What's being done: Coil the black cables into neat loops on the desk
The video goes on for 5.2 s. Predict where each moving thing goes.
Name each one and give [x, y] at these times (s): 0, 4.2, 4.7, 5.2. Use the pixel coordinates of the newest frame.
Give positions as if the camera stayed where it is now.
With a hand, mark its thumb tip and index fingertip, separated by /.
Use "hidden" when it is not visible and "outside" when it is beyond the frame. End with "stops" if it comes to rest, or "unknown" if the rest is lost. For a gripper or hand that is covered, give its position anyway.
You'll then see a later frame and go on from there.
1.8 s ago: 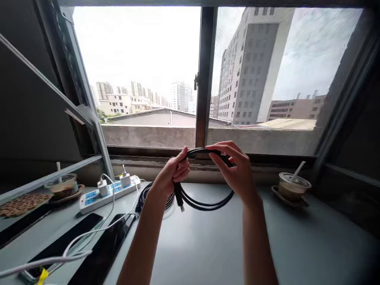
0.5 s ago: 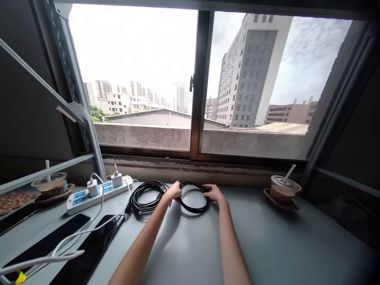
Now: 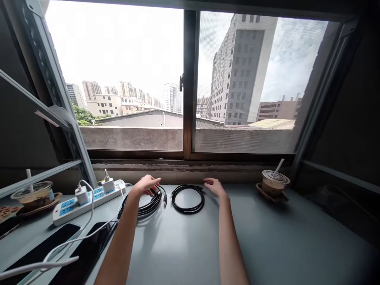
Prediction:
thick black HDMI cable: [144, 200] [45, 170] [159, 175] [165, 179]
left hand: [164, 181]/[159, 188] [39, 143]/[102, 184] [92, 149]/[126, 179] [100, 148]/[110, 190]
right hand: [204, 181]/[204, 180] [152, 180]/[146, 179] [221, 148]/[211, 136] [234, 150]/[230, 147]

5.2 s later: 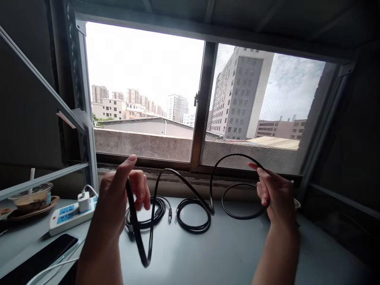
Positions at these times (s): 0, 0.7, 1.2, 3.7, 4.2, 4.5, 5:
thick black HDMI cable: [193, 194] [181, 200] [164, 197] [189, 191] [186, 191] [182, 192] [175, 180]
left hand: [135, 156]/[140, 202] [190, 167]/[190, 192] [174, 164]/[173, 172] [145, 155]/[150, 174] [140, 153]/[146, 175] [132, 153]/[141, 175] [159, 152]/[159, 177]
right hand: [257, 169]/[249, 164] [194, 178]/[194, 189] [187, 179]/[185, 186] unknown

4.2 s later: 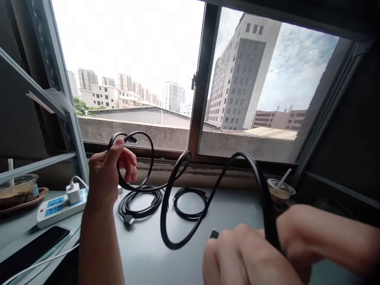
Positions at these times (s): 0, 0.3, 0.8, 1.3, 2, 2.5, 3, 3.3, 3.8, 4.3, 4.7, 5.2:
thick black HDMI cable: [181, 182] [177, 183] [169, 170] [164, 160] [167, 165] [183, 164] [179, 174] [167, 169] [168, 164] [172, 161] [187, 181] [169, 189]
left hand: [125, 140]/[134, 165] [116, 139]/[127, 165] [149, 138]/[150, 167] [108, 134]/[131, 171] [109, 136]/[133, 179] [108, 141]/[113, 161] [165, 152]/[164, 169] [177, 147]/[172, 162] [172, 145]/[167, 157] [127, 137]/[135, 146] [182, 157]/[181, 167] [191, 162]/[187, 187]

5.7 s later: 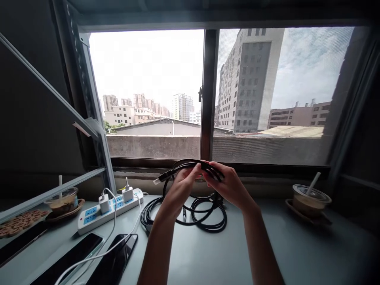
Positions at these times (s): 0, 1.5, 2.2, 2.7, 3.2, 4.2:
thick black HDMI cable: [192, 190] [209, 182] [207, 176] [205, 175] [195, 181] [200, 176]
right hand: [203, 175]/[199, 168] [215, 177]/[216, 156] [233, 158]/[227, 148] [230, 159]/[228, 152] [224, 159]/[223, 154] [216, 163]/[219, 145]

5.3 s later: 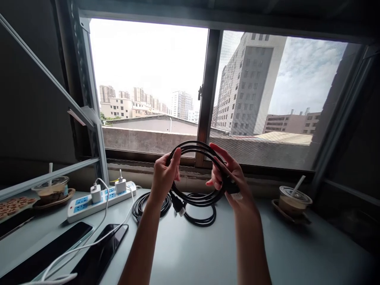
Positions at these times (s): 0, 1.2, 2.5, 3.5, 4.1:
thick black HDMI cable: [198, 175] [203, 168] [202, 207] [202, 207] [202, 210]
left hand: [183, 150]/[177, 168] [202, 169]/[194, 171] [195, 205]/[190, 198] [208, 207]/[201, 191] [207, 207]/[201, 192]
right hand: [217, 159]/[210, 144] [216, 156]/[212, 157] [210, 197]/[212, 196] stops

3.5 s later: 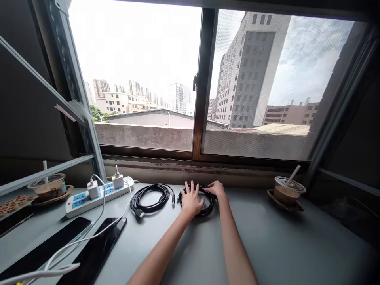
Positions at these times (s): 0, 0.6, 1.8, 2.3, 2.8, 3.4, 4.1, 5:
left hand: [205, 200]/[198, 185] [204, 200]/[198, 185] [204, 202]/[199, 188] [204, 202]/[199, 188] [204, 202]/[199, 189] [209, 214]/[199, 190] [210, 209]/[198, 191] [168, 186]/[164, 189]

